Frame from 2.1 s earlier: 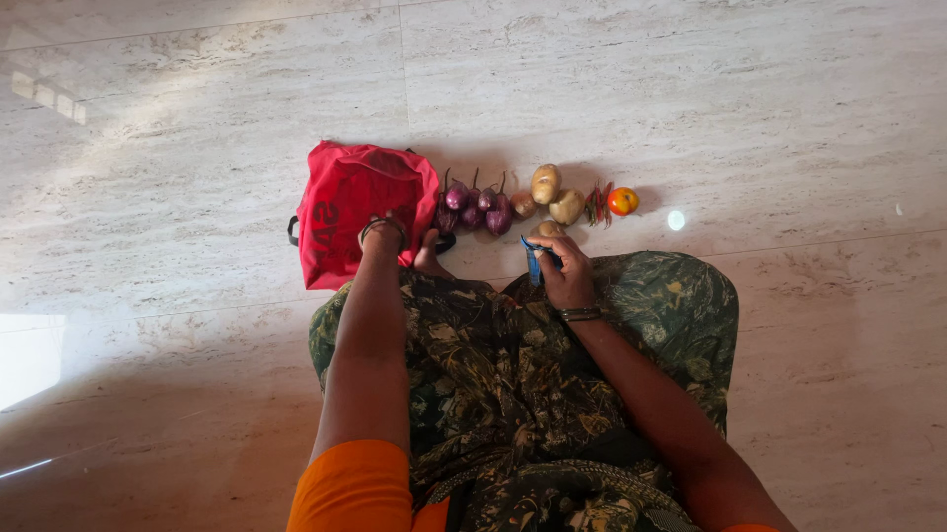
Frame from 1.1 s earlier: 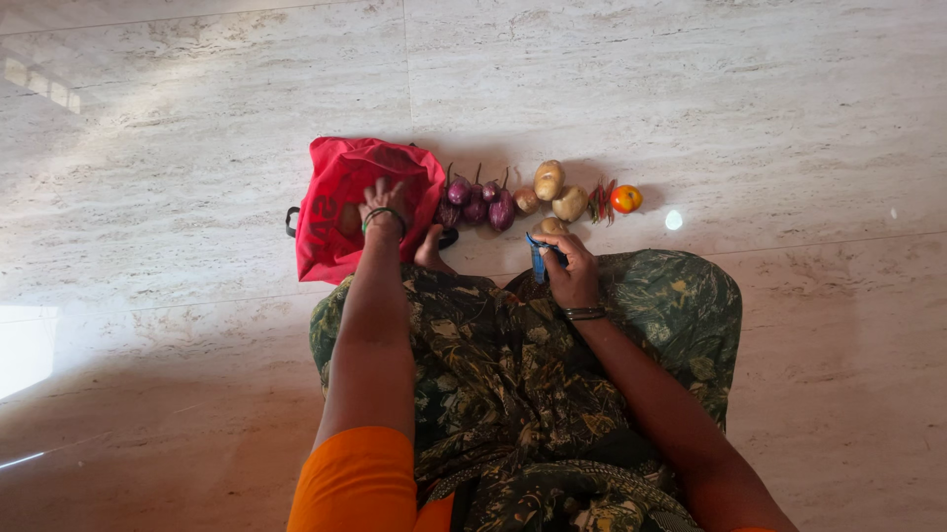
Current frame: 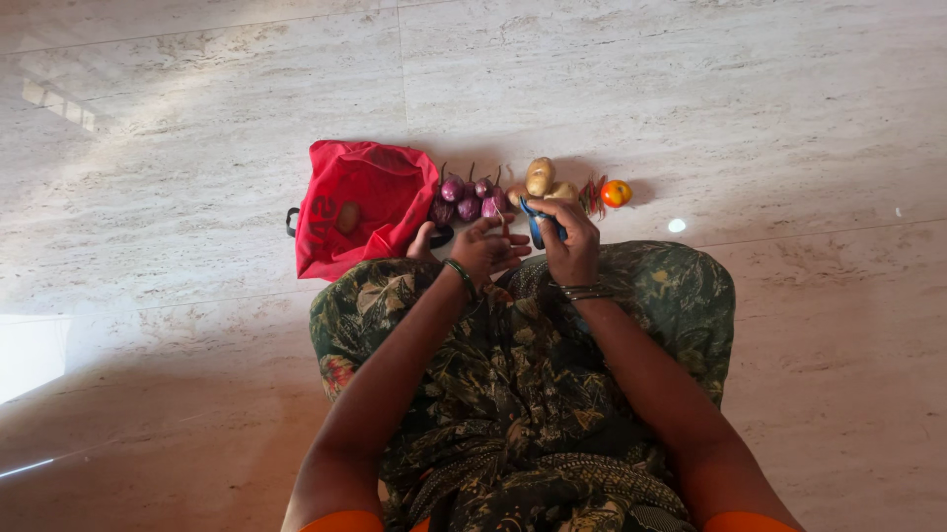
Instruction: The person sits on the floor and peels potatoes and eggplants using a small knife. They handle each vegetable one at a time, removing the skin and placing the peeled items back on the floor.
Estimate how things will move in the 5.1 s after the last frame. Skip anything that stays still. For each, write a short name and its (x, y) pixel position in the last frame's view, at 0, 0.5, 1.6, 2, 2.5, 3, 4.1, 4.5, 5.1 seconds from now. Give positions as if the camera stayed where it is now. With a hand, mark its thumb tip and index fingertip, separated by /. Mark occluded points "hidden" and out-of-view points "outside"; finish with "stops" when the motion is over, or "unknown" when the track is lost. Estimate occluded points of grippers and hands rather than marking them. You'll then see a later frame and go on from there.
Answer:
left hand: (505, 242)/(508, 218) (507, 236)/(510, 238) (495, 219)/(497, 221) (479, 212)/(481, 216) (503, 226)/(501, 230) (492, 217)/(490, 226) (483, 213)/(479, 223) (502, 223)/(495, 230) (499, 220)/(494, 228)
right hand: (541, 216)/(533, 202) (523, 236)/(516, 224) (522, 237)/(524, 229) (530, 231)/(533, 222) (514, 240)/(514, 222) (525, 230)/(528, 222) (521, 237)/(519, 224) (515, 235)/(511, 215) (515, 238)/(515, 228)

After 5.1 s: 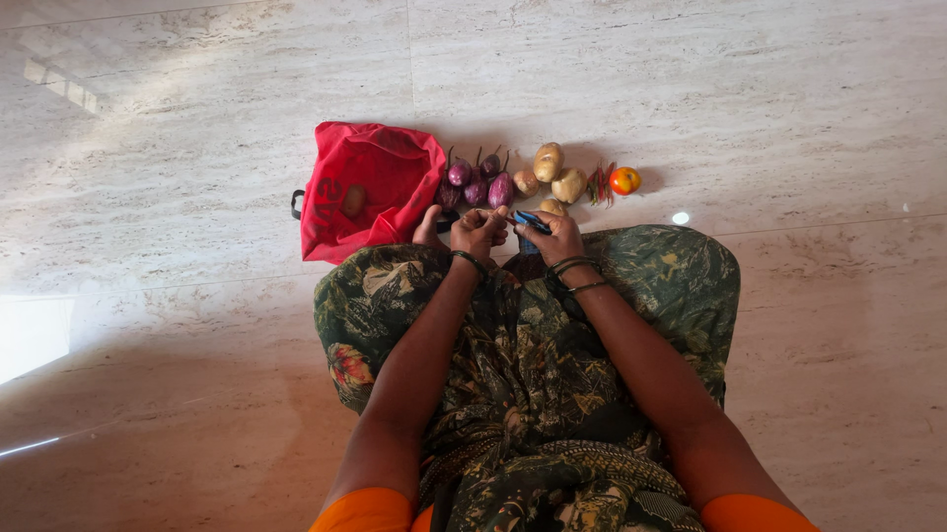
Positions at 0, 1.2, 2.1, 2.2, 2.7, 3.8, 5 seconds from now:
left hand: (502, 208)/(498, 217) (497, 206)/(496, 214) (495, 208)/(494, 216) (489, 204)/(490, 211) (515, 222)/(517, 221) (507, 214)/(507, 219) (510, 216)/(510, 220)
right hand: (519, 227)/(519, 217) (532, 214)/(530, 202) (523, 227)/(523, 214) (536, 216)/(536, 204) (523, 228)/(521, 213) stops

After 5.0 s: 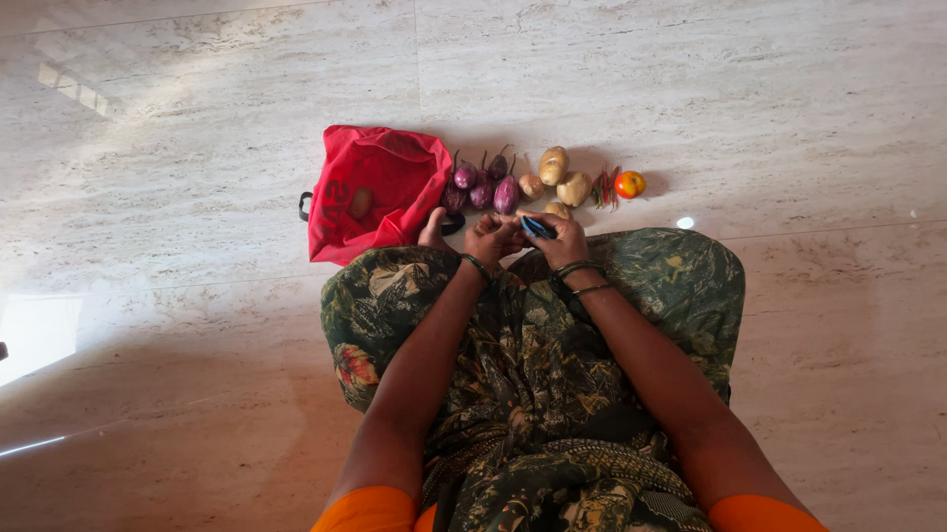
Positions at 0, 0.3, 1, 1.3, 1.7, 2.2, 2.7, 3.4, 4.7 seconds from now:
left hand: (514, 219)/(514, 223) (512, 218)/(511, 222) (512, 212)/(509, 223) (518, 220)/(516, 221) (498, 209)/(495, 213) (509, 215)/(506, 222) (515, 218)/(513, 222) (506, 214)/(506, 220) (512, 218)/(514, 219)

